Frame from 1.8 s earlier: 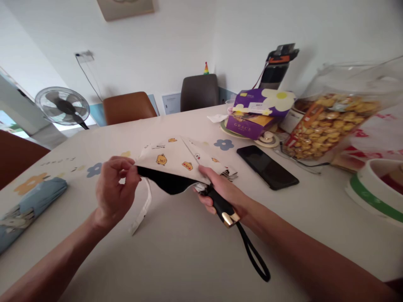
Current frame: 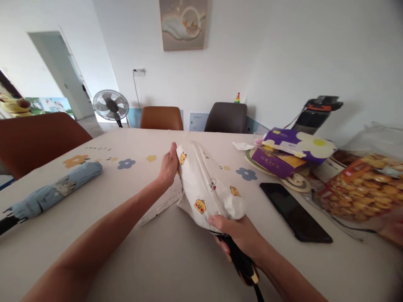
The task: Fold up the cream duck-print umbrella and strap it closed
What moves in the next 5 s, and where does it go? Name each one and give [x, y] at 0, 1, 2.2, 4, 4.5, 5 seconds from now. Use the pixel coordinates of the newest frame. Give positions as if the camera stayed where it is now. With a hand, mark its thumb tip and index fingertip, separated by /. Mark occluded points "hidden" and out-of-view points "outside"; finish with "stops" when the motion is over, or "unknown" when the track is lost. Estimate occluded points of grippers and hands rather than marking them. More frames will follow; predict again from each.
cream duck-print umbrella: [207, 193] [206, 191] [211, 191] [218, 197] [225, 206] [227, 200]
left hand: [176, 143]/[182, 158] [177, 152]/[176, 154] [202, 158]/[207, 160] unknown
right hand: [208, 218]/[215, 230] [208, 218]/[220, 239] [202, 222]/[200, 232] [206, 217]/[207, 224] stops

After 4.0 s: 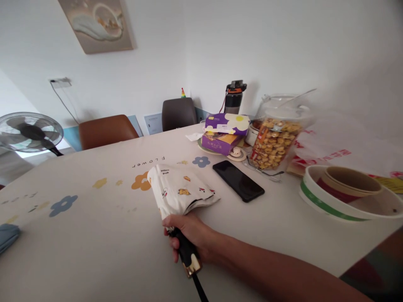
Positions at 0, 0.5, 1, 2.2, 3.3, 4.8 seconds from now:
cream duck-print umbrella: [173, 197] [177, 206] [180, 198] [161, 198] [166, 196] [165, 201]
right hand: [166, 224]/[167, 231] [163, 224]/[165, 229] [161, 225]/[166, 229] [162, 211]/[170, 220] [167, 226]/[173, 232] [156, 238]/[161, 242]

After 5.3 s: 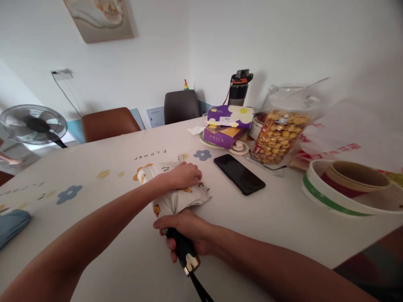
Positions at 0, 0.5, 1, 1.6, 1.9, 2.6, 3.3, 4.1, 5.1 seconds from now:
cream duck-print umbrella: [171, 197] [171, 188] [170, 182] [166, 188] [161, 190] [163, 190] [165, 188] [167, 190] [171, 191]
left hand: [196, 179]/[200, 180] [144, 153]/[146, 149] [117, 189]/[115, 192] [121, 199]/[128, 199] [123, 178]/[128, 177] [129, 183]/[128, 179] [153, 163]/[161, 164] [150, 160]/[146, 156] [177, 156]/[180, 157]
right hand: [155, 225]/[161, 227] [160, 216]/[169, 220] [173, 184]/[174, 205] [170, 208]/[176, 211] [166, 219]/[172, 219] [166, 218]/[172, 216] [164, 227]/[170, 230] [158, 215]/[162, 220] [157, 215]/[162, 221]

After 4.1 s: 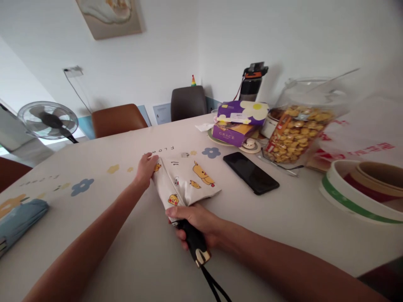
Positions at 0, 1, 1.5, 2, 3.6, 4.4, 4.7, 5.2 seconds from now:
cream duck-print umbrella: [176, 187] [181, 187] [172, 187] [173, 183] [164, 179] [171, 186] stops
left hand: [159, 156]/[155, 152] [187, 152]/[190, 154] unknown
right hand: [168, 211]/[172, 216] [168, 211]/[172, 217] [167, 210]/[172, 217] [180, 190]/[181, 209] [174, 196]/[171, 204] [177, 201]/[178, 201] [175, 201]/[177, 201] [174, 199]/[176, 200]

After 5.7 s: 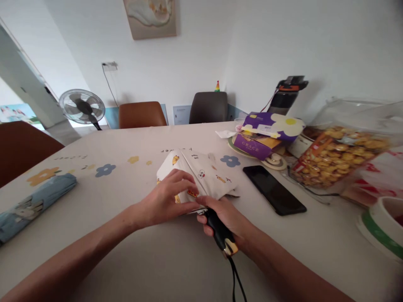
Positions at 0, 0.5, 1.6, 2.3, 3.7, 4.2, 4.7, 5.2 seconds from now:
cream duck-print umbrella: [196, 183] [197, 183] [197, 182] [198, 181] [185, 198] [202, 182] [197, 188] [202, 193]
left hand: [198, 204]/[199, 195] [200, 213]/[196, 208] [202, 213]/[192, 211] [190, 175]/[187, 175] [148, 157]/[150, 157] [144, 160]/[145, 160] [182, 163]/[184, 157] [224, 175]/[228, 177]
right hand: [196, 197]/[195, 199] [196, 199]/[194, 201] [194, 201]/[199, 214] [193, 200]/[198, 211] [182, 223]/[185, 230] [194, 200]/[196, 210] [187, 209]/[188, 216] [186, 210]/[188, 215]

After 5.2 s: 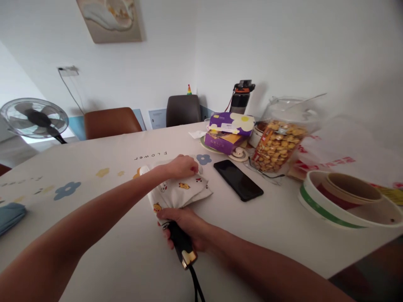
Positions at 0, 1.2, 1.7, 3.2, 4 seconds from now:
cream duck-print umbrella: [173, 195] [161, 190] [162, 190] [160, 199] [166, 192]
left hand: [194, 173]/[197, 175] [107, 186]/[107, 183] [99, 194]/[99, 192] [120, 186]/[119, 185] [158, 174]/[158, 172]
right hand: [158, 215]/[160, 219] [160, 203]/[160, 211] [163, 199]/[165, 211] [160, 228]/[166, 226] [164, 231]/[169, 235]

